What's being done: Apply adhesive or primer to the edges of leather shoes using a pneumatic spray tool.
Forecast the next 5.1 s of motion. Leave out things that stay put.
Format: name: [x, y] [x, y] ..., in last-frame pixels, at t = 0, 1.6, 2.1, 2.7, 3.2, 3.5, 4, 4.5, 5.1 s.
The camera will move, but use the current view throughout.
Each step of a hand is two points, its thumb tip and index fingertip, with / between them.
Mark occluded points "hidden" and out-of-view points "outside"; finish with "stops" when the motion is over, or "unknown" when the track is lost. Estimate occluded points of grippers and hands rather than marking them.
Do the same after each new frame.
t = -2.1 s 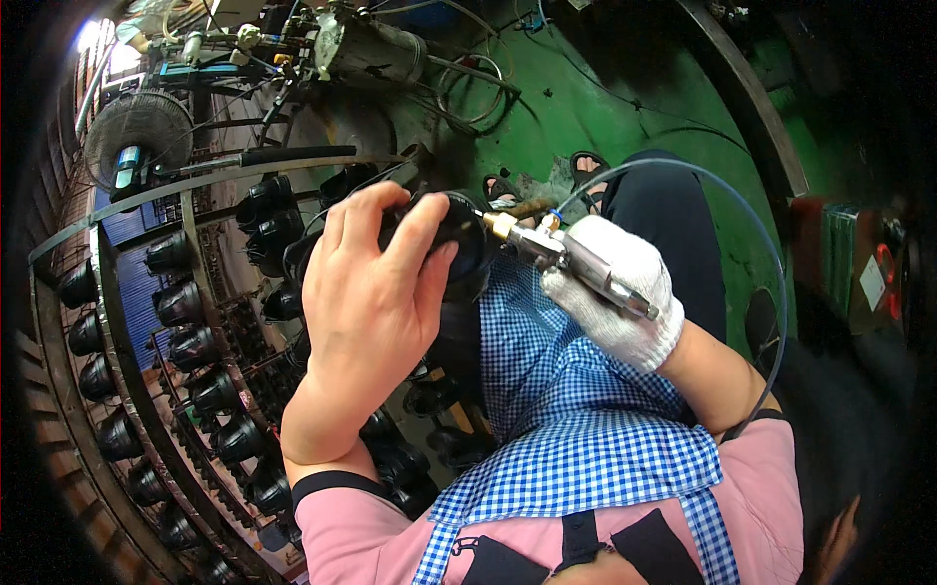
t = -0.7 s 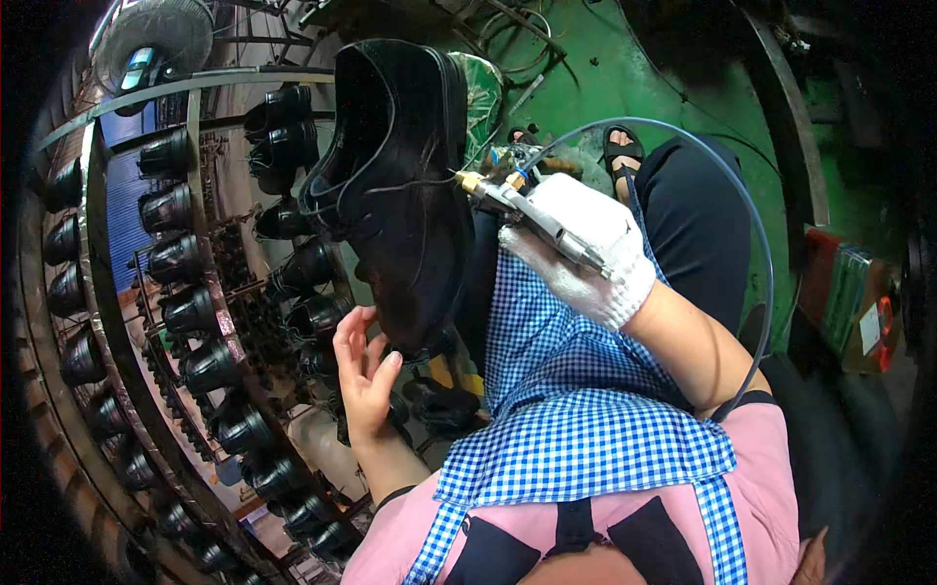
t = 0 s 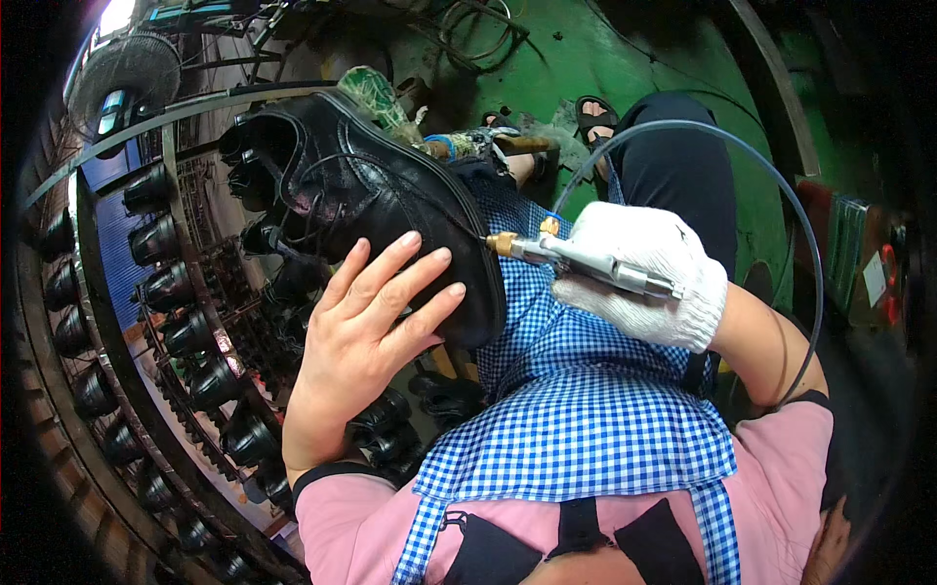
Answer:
pneumatic spray gun with hose: [583, 260] [493, 108] [476, 257] [508, 171] [661, 78] [483, 167] [427, 218] [459, 229] [469, 251]
black leather lace-up shoe: [392, 205] [366, 152] [346, 168] [345, 126] [358, 266] [361, 308] [376, 305] [392, 309] [396, 316]
tape-wrapped rotating shoe stand: [375, 102] hidden [402, 130] [362, 161] stops
left hand: [425, 341]/[457, 292] [389, 9]/[328, 30] [308, 32]/[280, 48] [264, 166]/[334, 129] [310, 278]/[326, 248] [390, 366]/[387, 337] [402, 363]/[401, 336] stops
right hand: [557, 290]/[558, 260] [469, 129]/[477, 104] [468, 259]/[468, 229] [501, 180]/[507, 164] [658, 91]/[642, 62] [463, 202]/[432, 162] [412, 259]/[402, 225] [441, 268]/[432, 234] [451, 294]/[452, 259]

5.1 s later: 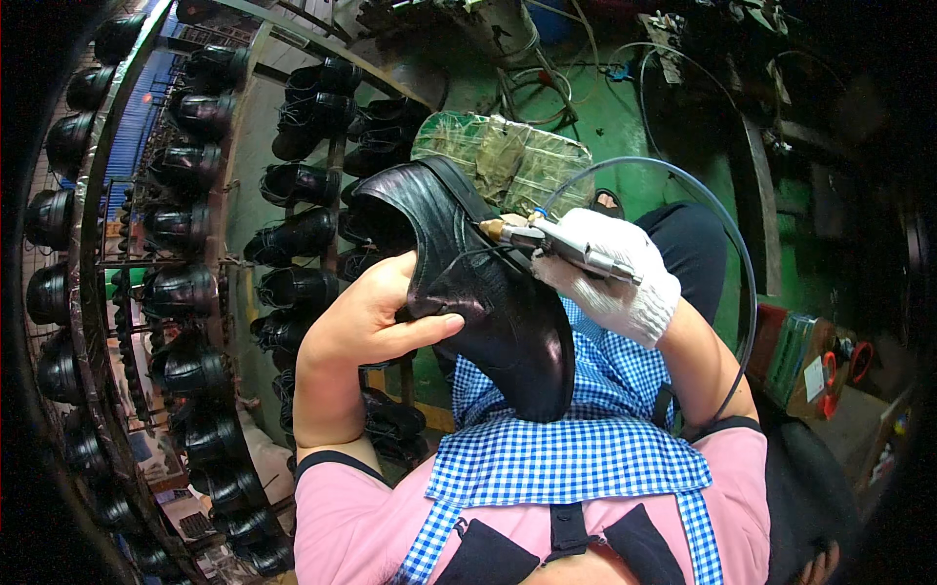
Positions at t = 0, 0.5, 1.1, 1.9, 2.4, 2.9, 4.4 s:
pneumatic spray gun with hose: [564, 246] [628, 308] [668, 264] [542, 190] [712, 109] [591, 211] [587, 196]
black leather lace-up shoe: [477, 278] [463, 269] [447, 249] [468, 247] [463, 213] [481, 211] [473, 204]
left hand: [457, 326]/[471, 300] [435, 300]/[449, 275] [389, 267]/[389, 245] [456, 283]/[459, 245] [409, 244]/[409, 215] [416, 205]/[423, 195] [429, 175]/[431, 173]
right hand: [537, 273]/[541, 250] [601, 331]/[613, 317] [643, 281]/[638, 248] [523, 216]/[544, 196] [688, 109]/[690, 99] [572, 210]/[573, 194] [563, 211]/[556, 192]

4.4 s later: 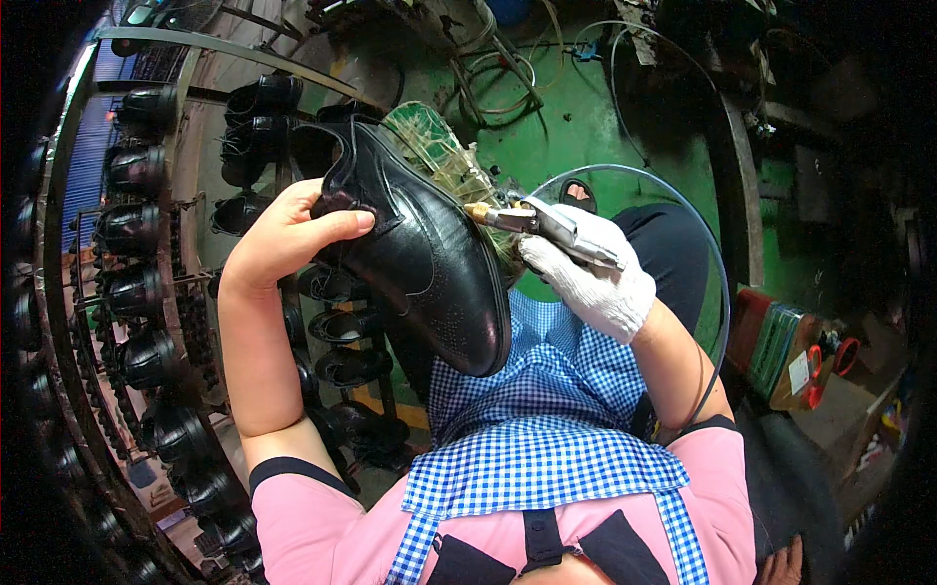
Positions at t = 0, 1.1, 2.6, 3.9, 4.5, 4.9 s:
pneumatic spray gun with hose: [548, 228] [659, 295] [769, 55] [632, 177] [645, 193] [660, 193]
black leather lace-up shoe: [417, 249] [424, 240] [387, 400] hidden [387, 424] [376, 384]
left hand: [363, 224]/[367, 218] [357, 200]/[364, 200] [385, 430]/[394, 412] [339, 389]/[344, 367] [405, 419]/[395, 424] [404, 419]/[402, 419]
right hand: [519, 251]/[511, 223] [624, 316]/[626, 296] [732, 46]/[735, 45] [614, 197]/[606, 163] [625, 208]/[621, 176] [633, 214]/[629, 175]

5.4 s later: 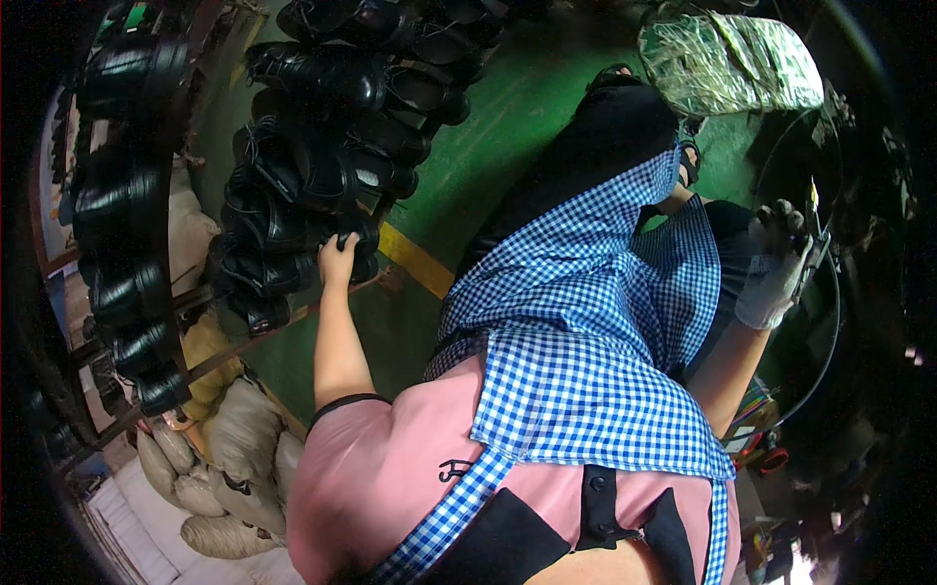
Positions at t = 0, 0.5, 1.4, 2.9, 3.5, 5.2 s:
pneumatic spray gun with hose: [813, 246] [800, 210] [801, 132] [757, 223] [754, 249] [815, 156]
black leather lace-up shoe: [348, 249] [355, 243] [776, 8] [762, 73] [783, 101] [784, 78]
left hand: [354, 237]/[338, 239] [341, 241]/[340, 253] [683, 115]/[649, 71] [656, 176]/[712, 192] [705, 186]/[744, 219] unknown
right hand: [796, 237]/[787, 209] [785, 210]/[772, 182] [791, 136]/[800, 108] [747, 220]/[744, 200] [740, 249]/[738, 238] [804, 143]/[812, 141]

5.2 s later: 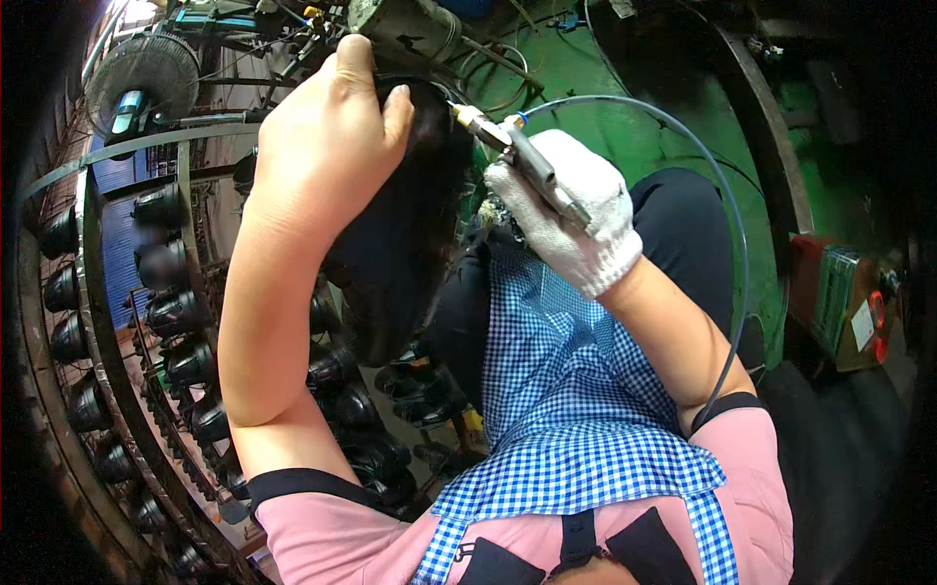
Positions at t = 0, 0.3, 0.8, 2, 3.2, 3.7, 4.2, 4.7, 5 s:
pneumatic spray gun with hose: [527, 161] [483, 222] [502, 293] [660, 336] [538, 280] [556, 326] [571, 217] [540, 204] [575, 202]
black leather lace-up shoe: [403, 227] [379, 241] [379, 248] [483, 258] [398, 243] [390, 238] [409, 216] [385, 301] [371, 304]
tape-wrapped rotating shoe stand: hidden [447, 173] [441, 177] [431, 191] hidden hidden hidden [414, 176] [414, 176]
left hand: [395, 91]/[360, 72] [361, 100]/[321, 94] [369, 362]/[357, 338] [503, 315]/[526, 227] [405, 91]/[345, 87] [382, 87]/[331, 82] [324, 327]/[386, 291] [347, 355]/[352, 308] [382, 372]/[386, 334]
right hand: [499, 185]/[508, 160] [463, 238]/[469, 217] [484, 312]/[487, 294] [626, 356]/[632, 334] [514, 289]/[526, 271] [537, 342]/[545, 323] [551, 232]/[552, 209] [514, 215]/[515, 195] [553, 211]/[558, 203]

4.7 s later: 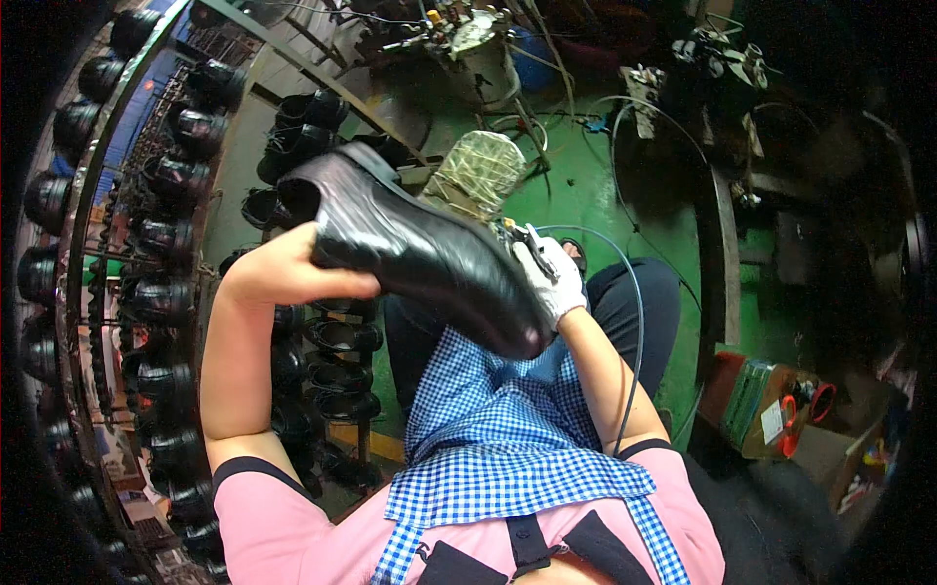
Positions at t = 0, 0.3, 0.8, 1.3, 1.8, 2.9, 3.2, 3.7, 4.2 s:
pneumatic spray gun with hose: [533, 252] [564, 257] [568, 245] [516, 206] [509, 206] [591, 355] [593, 411] [602, 293] [577, 244]
black leather lace-up shoe: [422, 252] [399, 254] [431, 271] [429, 266] [433, 263] [449, 268] [454, 264] [403, 265] [374, 419]
left hand: [370, 280]/[384, 248] [381, 315]/[395, 286] [377, 304]/[398, 269] [380, 302]/[406, 268] [384, 299]/[414, 265] [403, 275]/[422, 252] [405, 256]/[415, 238] [336, 295]/[354, 273] [351, 435]/[358, 427]
right hand: [512, 251]/[515, 238] [547, 257]/[549, 255] [550, 254]/[536, 239] [492, 219]/[491, 215] [485, 220]/[482, 213] [566, 376]/[579, 363] [571, 422]/[582, 409] [588, 299]/[592, 280] [568, 240]/[567, 238]

